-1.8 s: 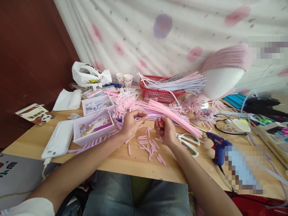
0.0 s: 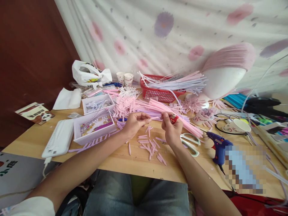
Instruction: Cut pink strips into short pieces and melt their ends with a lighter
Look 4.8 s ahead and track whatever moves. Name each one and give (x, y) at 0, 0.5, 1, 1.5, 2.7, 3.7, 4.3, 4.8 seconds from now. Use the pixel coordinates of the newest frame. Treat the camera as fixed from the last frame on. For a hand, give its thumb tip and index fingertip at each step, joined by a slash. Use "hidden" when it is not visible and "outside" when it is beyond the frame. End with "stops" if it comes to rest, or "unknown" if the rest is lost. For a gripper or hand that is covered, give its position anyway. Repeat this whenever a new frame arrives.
red lighter: (174, 119) (169, 119) (166, 121) (169, 120) (165, 123) (164, 124) (165, 122) (172, 119)
left hand: (155, 121)/(151, 120) (154, 120)/(151, 116) (155, 119)/(153, 118) (154, 121)/(151, 118) (154, 119)/(152, 117) (154, 118)/(150, 117) (155, 119)/(151, 118) (152, 114)/(150, 117)
right hand: (164, 113)/(161, 118) (159, 116)/(160, 122) (155, 118)/(156, 117) (158, 116)/(158, 122) (165, 114)/(158, 120) (162, 118)/(160, 126) (166, 114)/(160, 124) (162, 114)/(162, 121)

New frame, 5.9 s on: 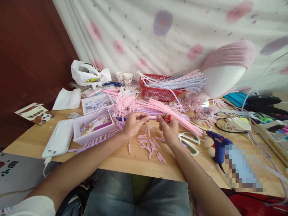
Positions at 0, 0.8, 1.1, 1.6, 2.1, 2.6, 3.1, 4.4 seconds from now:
red lighter: (167, 118) (162, 119) (161, 119) (161, 125) (156, 126) stops
pink strip piece: hidden hidden hidden (136, 113) (144, 109) (145, 111) (141, 111) (150, 115)
left hand: (152, 117)/(150, 118) (138, 116)/(135, 119) (135, 125)/(132, 127) (134, 117)/(132, 121) (145, 113)/(143, 114) (146, 114)/(144, 117) (145, 112)/(140, 115) (153, 119)/(148, 124)

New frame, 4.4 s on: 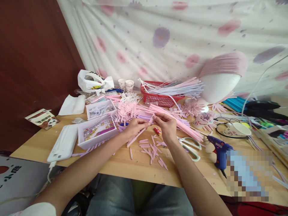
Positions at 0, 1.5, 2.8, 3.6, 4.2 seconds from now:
white-handled scissors: (186, 145) (186, 145) (191, 146) (156, 136) (155, 136)
pink strip piece: (151, 120) (146, 116) (148, 119) (149, 125) (149, 127)
left hand: (153, 125)/(149, 129) (148, 118)/(146, 121) (150, 121)/(148, 123) (153, 127)/(150, 130) (150, 129)/(150, 132)

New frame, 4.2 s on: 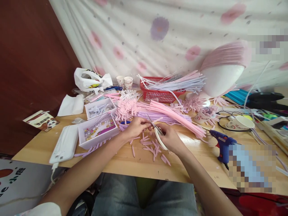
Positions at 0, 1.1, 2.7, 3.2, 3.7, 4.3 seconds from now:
red lighter: (158, 128) (158, 128) hidden (167, 118) (170, 116) (162, 122)
white-handled scissors: (158, 134) (181, 137) (187, 139) stops
pink strip piece: (150, 124) hidden (146, 118) (152, 117) (153, 117) (151, 116)
left hand: (152, 126)/(152, 129) (142, 120)/(145, 119) (150, 119)/(148, 117) (152, 118)/(148, 116) (152, 118)/(150, 119) (152, 117)/(148, 117)
right hand: (153, 135)/(150, 130) (181, 136)/(177, 132) unknown

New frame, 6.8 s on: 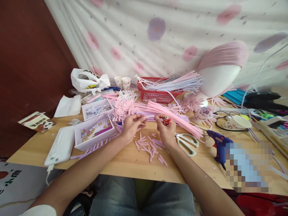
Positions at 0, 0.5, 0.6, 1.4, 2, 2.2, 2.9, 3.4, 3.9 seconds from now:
red lighter: (166, 121) (166, 121) (167, 120) (170, 120) (160, 123) (161, 122) (160, 123) (158, 124) (158, 124)
left hand: (148, 117)/(145, 118) (149, 118)/(146, 119) (149, 118)/(146, 118) (149, 118)/(145, 118) (150, 119)/(148, 121) (152, 122)/(153, 123) (147, 119)/(146, 118) (149, 120)/(147, 120) (149, 120)/(144, 117)
right hand: (156, 116)/(155, 117) (157, 116)/(157, 122) (159, 116)/(157, 122) (160, 114)/(157, 120) (149, 120)/(150, 124) (150, 120)/(150, 119) (162, 114)/(157, 125) (159, 119)/(157, 127) (158, 118)/(157, 128)

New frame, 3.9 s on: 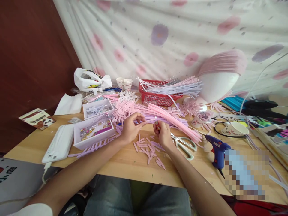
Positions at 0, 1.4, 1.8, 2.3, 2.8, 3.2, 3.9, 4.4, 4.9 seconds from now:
red lighter: (158, 126) (158, 126) (164, 122) (166, 123) (167, 123) (168, 122) (163, 122) (161, 124) (159, 124)
pink strip piece: (149, 121) (149, 120) (151, 120) (150, 121) (151, 122) (153, 123) (152, 130) (150, 131) (148, 132)
left hand: (149, 122)/(144, 119) (148, 121)/(146, 120) (148, 121)/(147, 120) (149, 122)/(148, 122) (149, 123)/(149, 124) (150, 124)/(148, 123) (142, 117)/(142, 123) (135, 128)/(135, 131) (136, 130)/(139, 132)
right hand: (158, 120)/(156, 130) (158, 121)/(157, 130) (159, 117)/(156, 123) (155, 119)/(154, 121) (156, 119)/(155, 122) (158, 117)/(156, 121) (152, 125)/(156, 130) (150, 127)/(155, 131) (149, 128)/(154, 134)

